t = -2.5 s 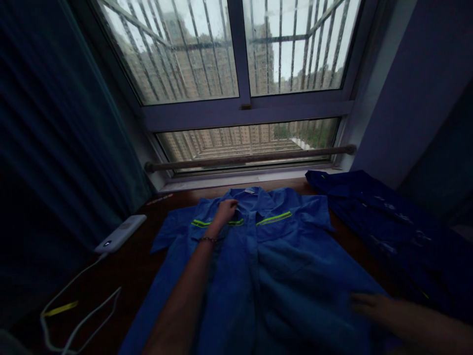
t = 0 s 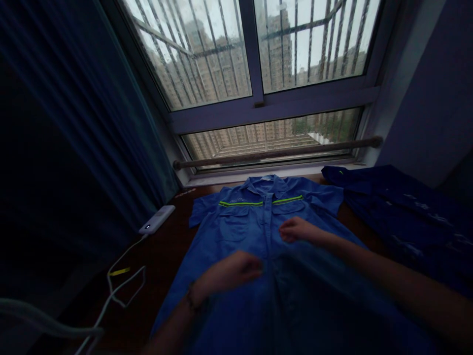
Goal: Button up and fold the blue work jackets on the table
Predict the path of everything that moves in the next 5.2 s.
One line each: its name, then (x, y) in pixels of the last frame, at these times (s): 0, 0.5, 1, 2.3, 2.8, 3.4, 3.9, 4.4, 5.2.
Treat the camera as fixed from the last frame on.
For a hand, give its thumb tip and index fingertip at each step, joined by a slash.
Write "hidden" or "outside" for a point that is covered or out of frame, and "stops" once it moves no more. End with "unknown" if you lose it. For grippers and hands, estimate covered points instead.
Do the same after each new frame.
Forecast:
blue work jacket with neon yellow chest stripe: (271, 254) (266, 242) stops
right hand: (282, 234)/(279, 236) (265, 201)/(265, 200) (264, 199)/(262, 199) (263, 202)/(262, 201) (260, 202)/(262, 201) (259, 201)/(261, 201) (259, 201)/(260, 201) (261, 200)/(262, 197) (260, 206)/(260, 206)

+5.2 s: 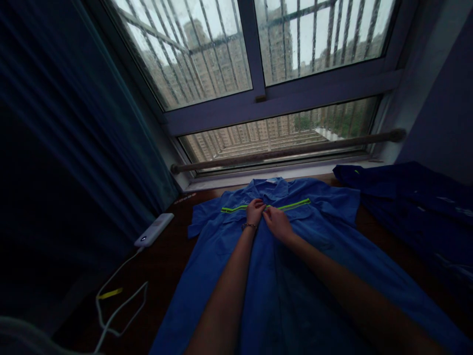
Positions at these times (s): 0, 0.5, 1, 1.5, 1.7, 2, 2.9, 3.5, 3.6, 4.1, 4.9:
left hand: (266, 205)/(263, 201) (262, 207)/(262, 203) (265, 227)/(267, 220) (266, 224)/(265, 224) (267, 226)/(266, 225) (266, 225)/(264, 223) (264, 225)/(258, 220) (265, 223)/(262, 222) (266, 223)/(262, 222) (265, 225)/(267, 224) (267, 227)/(266, 224)
right hand: (266, 215)/(267, 215) (273, 227)/(271, 226) (268, 227)/(270, 226) (267, 221)/(267, 223) (268, 218)/(268, 227) (269, 223)/(266, 227) (269, 225)/(267, 225) (268, 226)/(266, 223) (267, 225)/(266, 224) (266, 227)/(271, 228) (269, 223)/(264, 223)

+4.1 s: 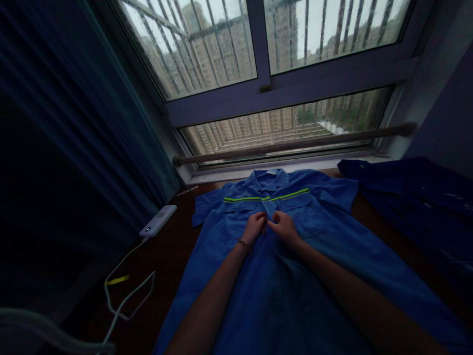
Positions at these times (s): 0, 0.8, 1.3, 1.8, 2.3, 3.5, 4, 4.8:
left hand: (267, 218)/(270, 217) (270, 220)/(269, 217) (270, 216)/(265, 217) (269, 215)/(264, 219) (267, 214)/(260, 214) (267, 214)/(264, 211) (270, 230)/(271, 226) (272, 248)/(270, 246)
right hand: (269, 220)/(274, 221) (272, 217)/(267, 216) (270, 220)/(267, 217) (270, 221)/(266, 219) (270, 220)/(266, 217) (273, 238)/(277, 233) (281, 240)/(280, 235) (275, 241)/(274, 245)

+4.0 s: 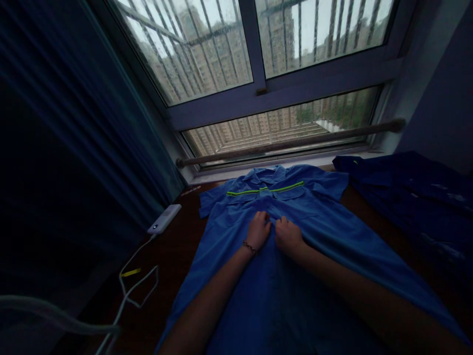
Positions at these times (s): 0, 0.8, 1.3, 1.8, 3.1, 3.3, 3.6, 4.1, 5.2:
blue work jacket with neon yellow chest stripe: (273, 243) (272, 242) (274, 239) (274, 237) (276, 245) (277, 247) (277, 246) (277, 240) (274, 233)
left hand: (269, 223)/(270, 219) (271, 238)/(269, 237) (276, 230)/(270, 228) (274, 225)/(269, 223) (271, 252)/(273, 248) (279, 279)/(283, 271) (279, 277)/(280, 275) (284, 259)/(281, 259) (280, 242)/(276, 243)
right hand: (279, 231)/(278, 227) (273, 231)/(273, 236) (276, 226)/(274, 230) (276, 228)/(276, 226) (289, 280)/(289, 271) (297, 288)/(293, 275) (295, 284)/(292, 272) (287, 257)/(293, 261) (283, 241)/(281, 249)

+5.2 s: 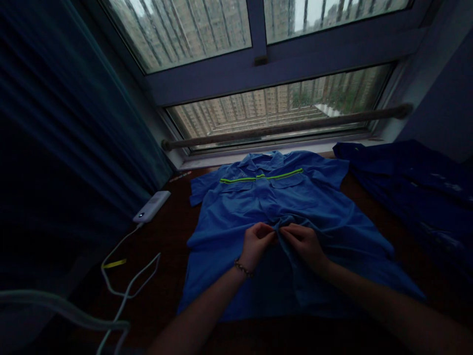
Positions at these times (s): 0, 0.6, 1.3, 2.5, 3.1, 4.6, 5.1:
left hand: (280, 233)/(274, 233) (281, 236)/(277, 238) (278, 238)/(271, 232) (276, 255)/(279, 240) (290, 299)/(297, 295) (286, 297)/(279, 285) (287, 296)/(280, 288)
right hand: (283, 232)/(280, 239) (280, 238)/(281, 237) (279, 241)/(283, 242) (307, 307)/(298, 296) (308, 293)/(304, 298) (300, 308)/(291, 310) (298, 308)/(290, 305)

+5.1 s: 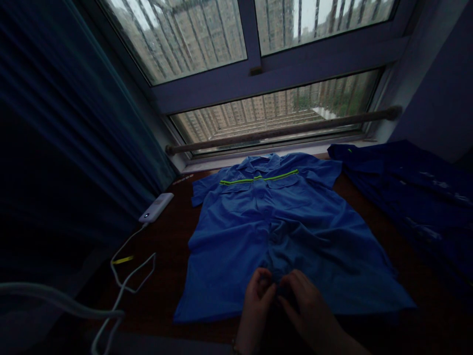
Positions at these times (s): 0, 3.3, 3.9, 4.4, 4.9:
blue work jacket with neon yellow chest stripe: (271, 227) (263, 227) stops
left hand: (278, 285)/(272, 278) (209, 195)/(205, 197) unknown
right hand: (288, 296)/(280, 293) (328, 163)/(334, 162) (279, 189)/(275, 187) (291, 187)/(297, 179) (291, 187)/(296, 179)

